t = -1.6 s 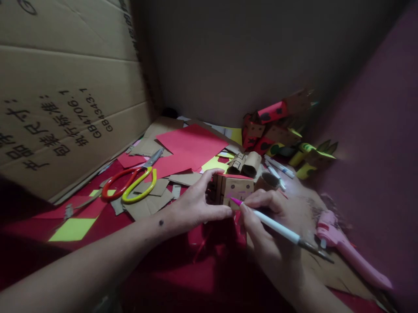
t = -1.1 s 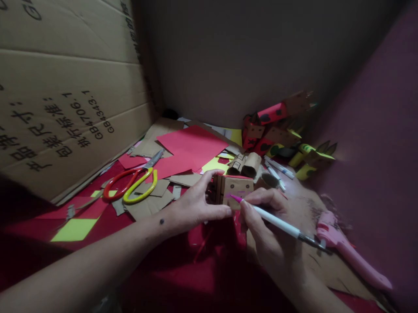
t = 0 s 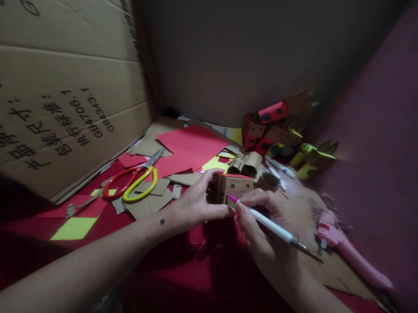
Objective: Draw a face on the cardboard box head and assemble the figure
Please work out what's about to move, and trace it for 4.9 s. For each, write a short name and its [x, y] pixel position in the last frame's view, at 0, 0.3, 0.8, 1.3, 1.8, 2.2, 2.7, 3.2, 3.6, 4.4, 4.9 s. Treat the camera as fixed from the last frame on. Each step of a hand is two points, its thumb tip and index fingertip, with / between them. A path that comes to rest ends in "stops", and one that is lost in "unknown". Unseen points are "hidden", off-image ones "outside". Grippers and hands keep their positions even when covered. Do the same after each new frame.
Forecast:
white and magenta dual-tip marker: [271, 225] [283, 216] [283, 187] [324, 185] [285, 218] [278, 221] [274, 219] [268, 219] [280, 216] [295, 206] [316, 207]
right hand: [242, 205]/[244, 209] [248, 201]/[253, 206] [280, 187]/[272, 169] [324, 196]/[305, 183] [253, 204]/[254, 206] [247, 202]/[243, 203] [245, 201]/[240, 203] [241, 202]/[236, 201] [249, 200]/[244, 204] [267, 189]/[262, 198] [290, 178]/[285, 180]

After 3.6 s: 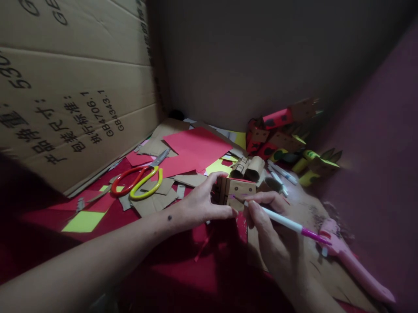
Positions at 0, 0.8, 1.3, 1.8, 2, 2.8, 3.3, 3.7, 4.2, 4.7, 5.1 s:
white and magenta dual-tip marker: [282, 220] [297, 211] [318, 213] [307, 213] [294, 214] [276, 235] [267, 229] [269, 227] [313, 225] [295, 223] [294, 221]
left hand: [240, 214]/[232, 181] [241, 213]/[232, 182] [238, 209]/[231, 175] [235, 205]/[228, 173] [234, 206]/[228, 169] [233, 205]/[226, 170] [233, 209]/[228, 172] [233, 209]/[227, 172] [235, 205]/[227, 172] stops
right hand: [252, 203]/[247, 206] [270, 193]/[265, 202] [293, 184]/[288, 185] [287, 193]/[282, 187] [275, 196]/[275, 187] [254, 217]/[254, 215] [247, 213]/[248, 212] [245, 214]/[242, 212] [286, 197]/[282, 192] [274, 201]/[270, 192] [273, 202]/[269, 192]

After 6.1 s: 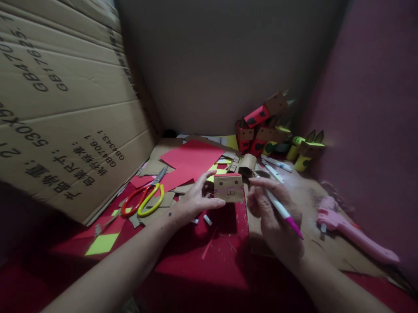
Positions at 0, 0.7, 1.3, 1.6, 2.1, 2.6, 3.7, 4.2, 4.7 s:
cardboard box head with red top: [229, 188] [230, 193] [226, 187] [227, 187] [267, 211] [282, 219] stops
white and magenta dual-tip marker: [280, 207] [286, 202] [290, 201] [307, 185] [380, 265] [406, 281] outside outside outside
left hand: [225, 202]/[217, 172] [226, 209]/[223, 175] [225, 203]/[220, 173] [226, 203]/[220, 172] [259, 231]/[248, 187] [268, 236]/[260, 193] [208, 231]/[205, 225] [206, 239]/[208, 232] [193, 229]/[194, 225]
right hand: [256, 191]/[250, 183] [262, 186]/[256, 179] [265, 183]/[259, 178] [286, 169]/[281, 166] [337, 233]/[325, 226] [362, 251]/[344, 240] outside/[404, 309] unknown

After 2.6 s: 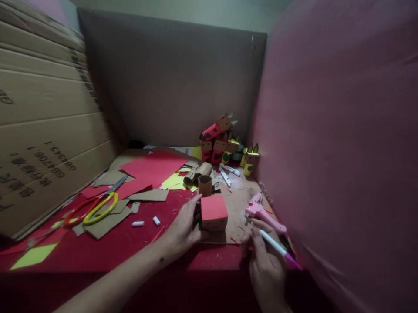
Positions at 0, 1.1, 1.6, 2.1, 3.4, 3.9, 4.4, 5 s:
white and magenta dual-tip marker: [273, 243] [264, 263] [251, 267] [237, 272] [193, 254] [190, 257] [186, 264] [187, 285]
white marker cap: [138, 223] hidden [138, 225] [138, 227] [146, 262] [153, 264] [159, 272] outside
left hand: [206, 230]/[203, 196] [149, 231]/[151, 228] [151, 241]/[157, 235] [136, 231]/[140, 228] [147, 260]/[148, 270] [154, 261]/[155, 270] [158, 271]/[161, 282] [158, 220]/[157, 225]
right hand: [252, 228]/[251, 224] [262, 274]/[261, 257] unknown

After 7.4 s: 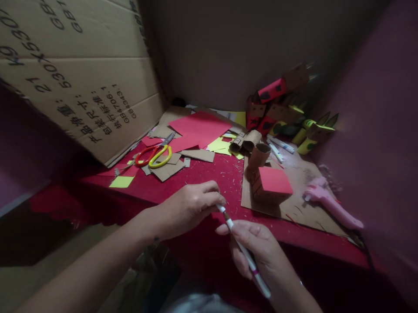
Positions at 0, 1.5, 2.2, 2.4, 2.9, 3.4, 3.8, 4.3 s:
cardboard box head with red top: [272, 186] [272, 186] [272, 186] [272, 185] [249, 182] [227, 164] [228, 165] [227, 169]
white and magenta dual-tip marker: [246, 253] [314, 176] [282, 152] stops
white marker cap: [263, 286] [319, 201] hidden hidden hidden hidden hidden hidden
white marker cap: [221, 209] [311, 151] hidden hidden hidden hidden hidden hidden
left hand: [220, 206]/[224, 210] [224, 192]/[232, 185] [259, 204]/[254, 176] [258, 203]/[258, 177] [237, 194]/[243, 183] [216, 176]/[226, 162] [218, 177]/[224, 160] [220, 180]/[231, 154]
right hand: [230, 223]/[216, 234] [301, 163]/[291, 164] [291, 145]/[287, 142] [280, 192]/[281, 168] [255, 193]/[254, 169] [232, 177]/[233, 153] [231, 179]/[233, 154] [234, 185]/[234, 154]

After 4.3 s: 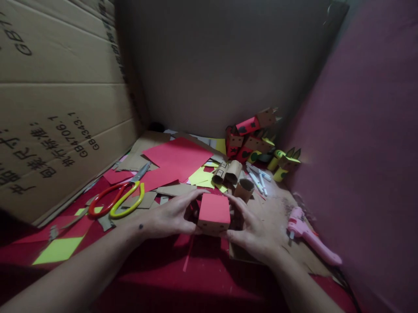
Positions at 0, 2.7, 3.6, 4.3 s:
cardboard box head with red top: [214, 214] [215, 177] [231, 199] [233, 204]
left hand: [208, 232]/[218, 195] [203, 168]/[212, 174] [219, 205]/[227, 189] [220, 209]/[223, 188]
right hand: [222, 233]/[220, 193] [257, 224]/[252, 208] [251, 214]/[244, 218] [264, 210]/[257, 209]

